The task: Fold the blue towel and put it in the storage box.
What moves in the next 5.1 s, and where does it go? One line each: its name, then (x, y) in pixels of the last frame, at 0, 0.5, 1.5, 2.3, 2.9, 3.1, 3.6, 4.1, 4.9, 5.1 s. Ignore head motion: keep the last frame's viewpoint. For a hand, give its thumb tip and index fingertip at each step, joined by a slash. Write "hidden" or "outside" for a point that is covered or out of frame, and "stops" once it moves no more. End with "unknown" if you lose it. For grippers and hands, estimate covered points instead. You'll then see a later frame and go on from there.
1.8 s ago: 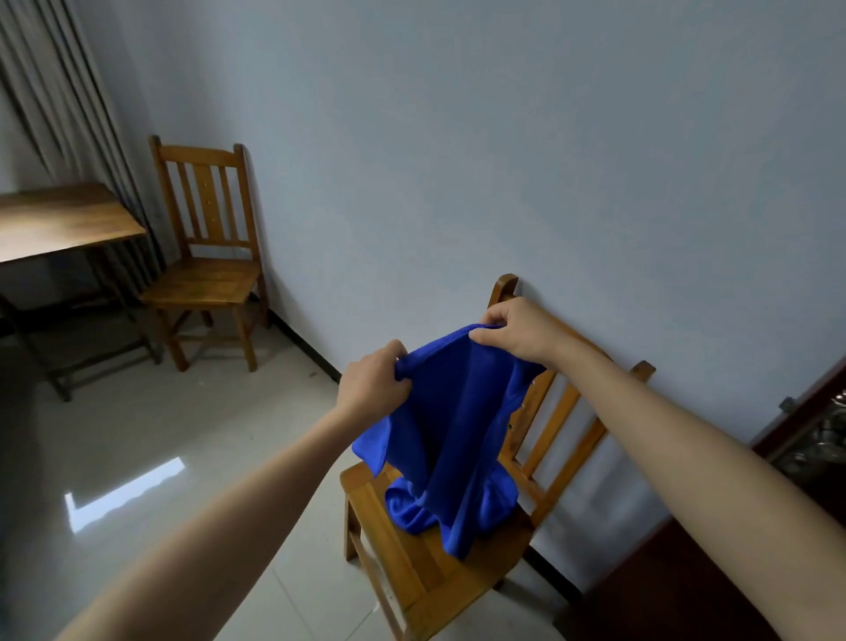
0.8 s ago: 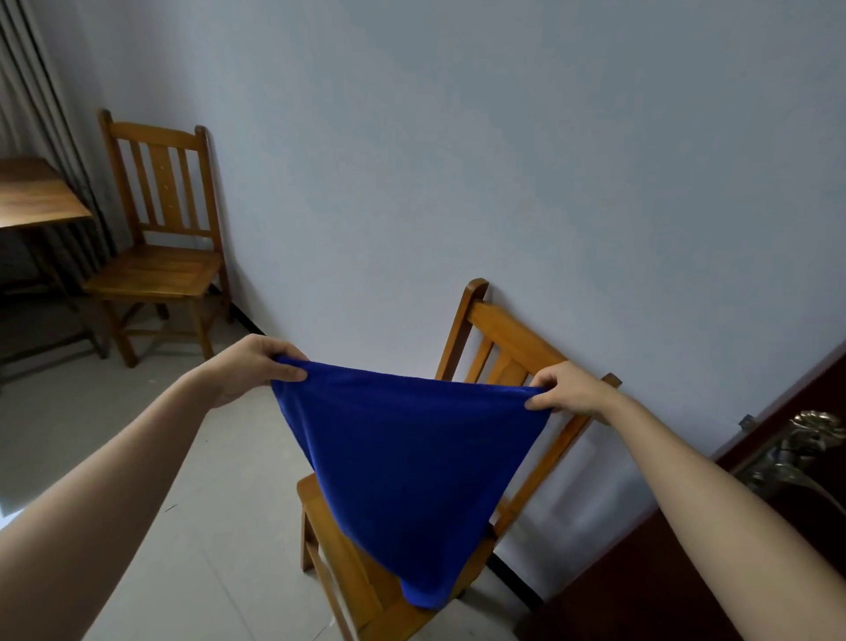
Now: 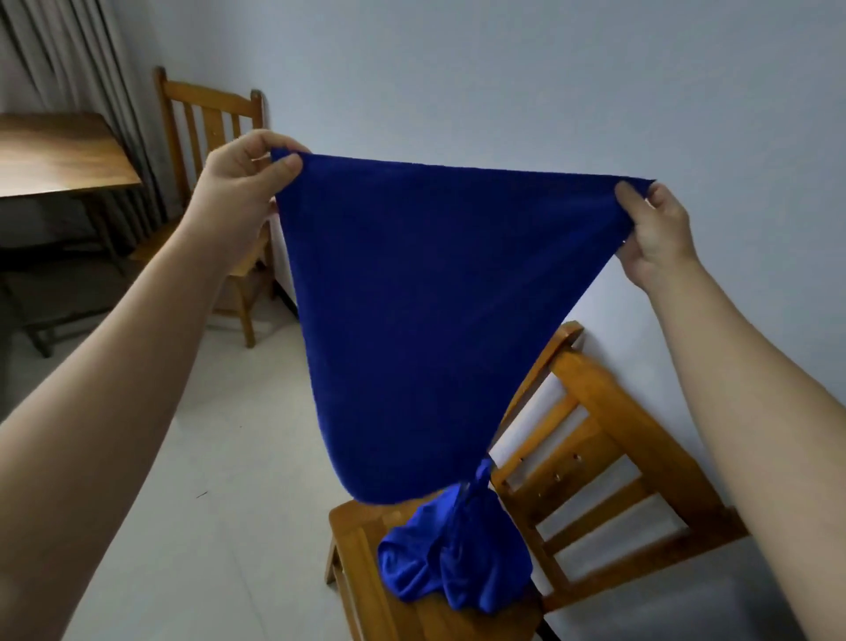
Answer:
blue towel: (423, 304) (468, 394) outside outside (459, 581) (452, 567) (438, 553) (437, 558) (430, 566) (434, 573)
left hand: (301, 157)/(312, 157) (320, 319)/(338, 323) outside outside (356, 598)/(361, 595) (345, 566)/(350, 564) (328, 529)/(330, 522) (328, 532)/(328, 529) outside outside
right hand: (612, 189)/(618, 188) (617, 279)/(625, 275) outside/(648, 624) (610, 590)/(610, 585) (525, 494)/(520, 497) (503, 473)/(499, 477) (461, 452)/(460, 459) (457, 459)/(460, 464) (509, 579)/(506, 556) (536, 605)/(538, 587)

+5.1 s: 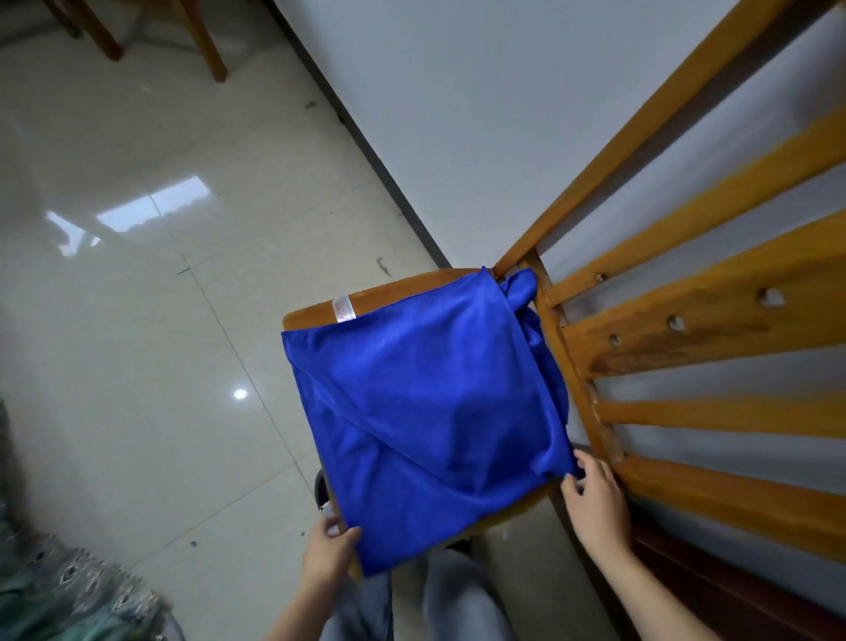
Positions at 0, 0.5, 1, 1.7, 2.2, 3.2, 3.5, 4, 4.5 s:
blue towel: (426, 412) (430, 413) (437, 438) (438, 473) (407, 410) (395, 461) (422, 492) (428, 487) (412, 447)
left hand: (360, 537)/(347, 528) (375, 563)/(358, 554) (344, 603)/(336, 587) (293, 630)/(311, 607) (181, 445)/(179, 450) (171, 571)/(174, 544) outside/(279, 600) outside/(322, 637) (268, 518)/(280, 516)
right hand: (567, 476)/(575, 451) (546, 480)/(550, 457) (590, 500)/(590, 503) (613, 510)/(615, 501) (626, 321)/(614, 302) (657, 414)/(654, 404) (638, 473)/(625, 459) (617, 461)/(598, 431) (521, 339)/(521, 352)

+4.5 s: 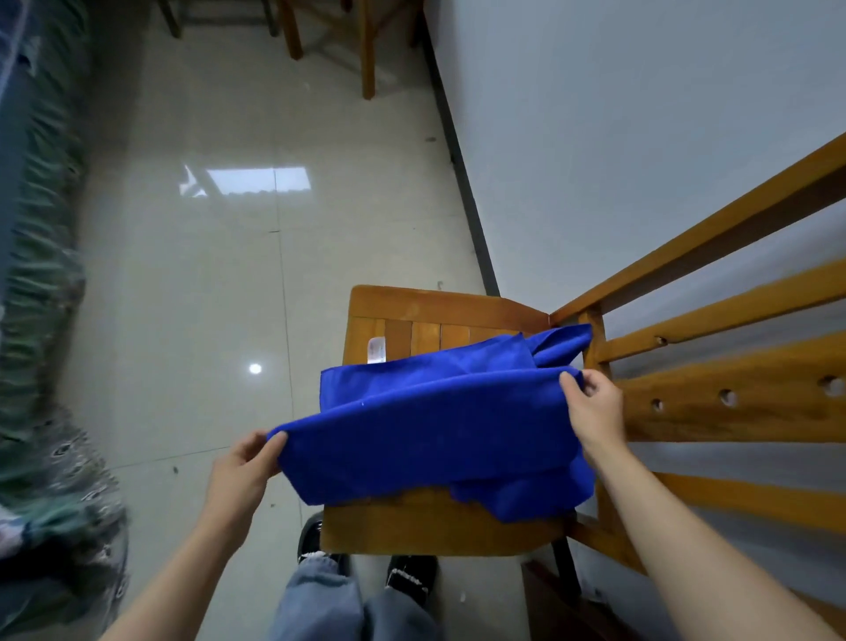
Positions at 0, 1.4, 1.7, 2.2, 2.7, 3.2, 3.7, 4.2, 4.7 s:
blue towel: (430, 426) (429, 405) (429, 405) (450, 417) (405, 408) (387, 406) (382, 414) (388, 424) (391, 413)
left hand: (283, 434)/(295, 436) (379, 499)/(374, 448) (354, 539)/(356, 487) (361, 491)/(364, 446) (343, 466)/(351, 426) (334, 468)/(352, 428) (317, 431)/(318, 389) (380, 439)/(365, 395) (358, 496)/(369, 455)
right hand: (561, 370)/(558, 379) (531, 411)/(552, 394) (522, 426)/(531, 421) (541, 460)/(547, 462) (445, 431)/(457, 440) (354, 444)/(373, 449) (414, 432)/(414, 426) (407, 431)/(432, 400) (429, 486)/(419, 455)

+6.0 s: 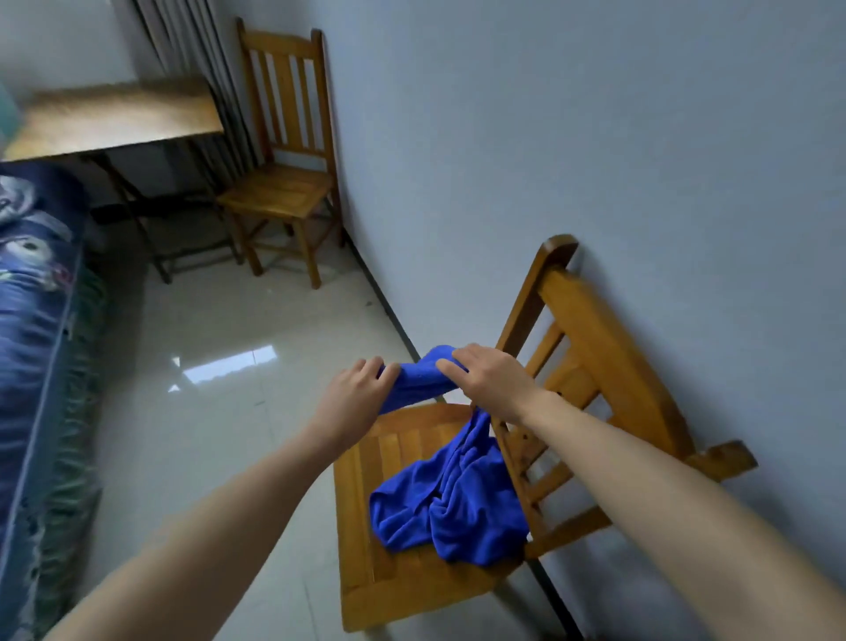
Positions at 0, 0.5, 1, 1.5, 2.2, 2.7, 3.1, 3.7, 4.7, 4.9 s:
blue towel: (418, 379) (477, 276) (402, 198) outside outside outside outside outside outside outside
left hand: (361, 409)/(384, 374) (417, 269)/(441, 238) (326, 211)/(349, 156) outside outside outside outside outside outside outside
right hand: (467, 378)/(445, 358) (544, 260)/(526, 235) (476, 167)/(460, 131) (13, 224)/outside outside outside outside outside outside outside

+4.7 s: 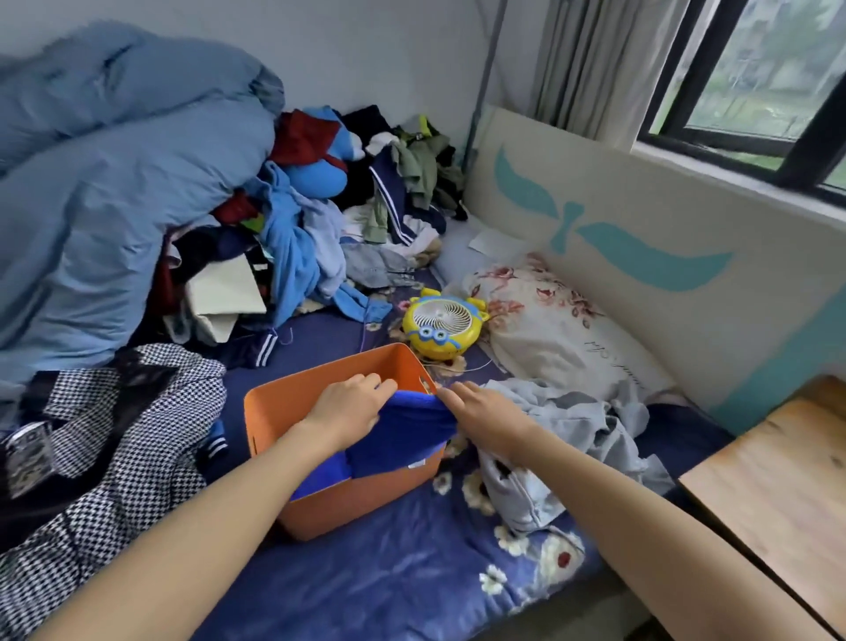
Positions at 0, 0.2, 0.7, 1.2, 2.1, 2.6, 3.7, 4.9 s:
blue towel: (403, 430) (378, 393) (374, 379) (376, 356) (385, 418) (391, 400) (391, 400) hidden
left hand: (373, 402)/(388, 385) (349, 377)/(364, 364) (350, 374)/(363, 368) (351, 410)/(358, 388) (379, 461)/(379, 449) (366, 411)/(369, 401) (413, 225)/(408, 220) outside
right hand: (462, 409)/(441, 385) (432, 392)/(413, 371) (412, 373)/(397, 361) (408, 368)/(398, 366) (421, 436)/(418, 440) (413, 391)/(412, 394) (518, 253)/(520, 224) outside

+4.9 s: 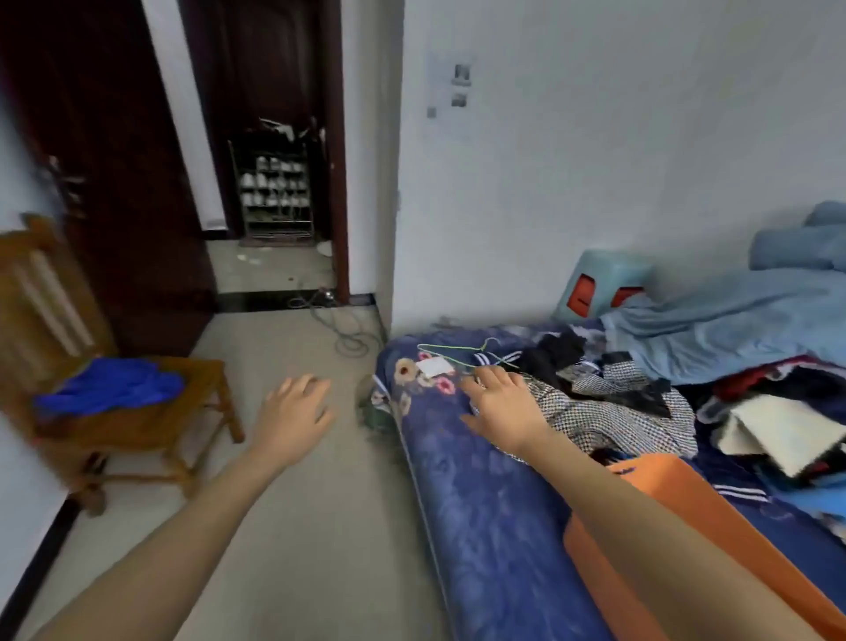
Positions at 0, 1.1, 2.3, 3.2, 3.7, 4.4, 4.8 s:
left hand: (333, 408)/(324, 397) (49, 418)/(49, 422) (129, 316)/(117, 315) (156, 310)/(141, 317) (126, 325)/(110, 337) (146, 333)/(136, 345) (148, 369)/(128, 382)
right hand: (479, 462)/(474, 418) (217, 368)/(213, 346) (204, 271)/(193, 266) (176, 261)/(162, 262) (123, 279)/(108, 284) (125, 319)/(115, 329) (128, 366)/(105, 378)

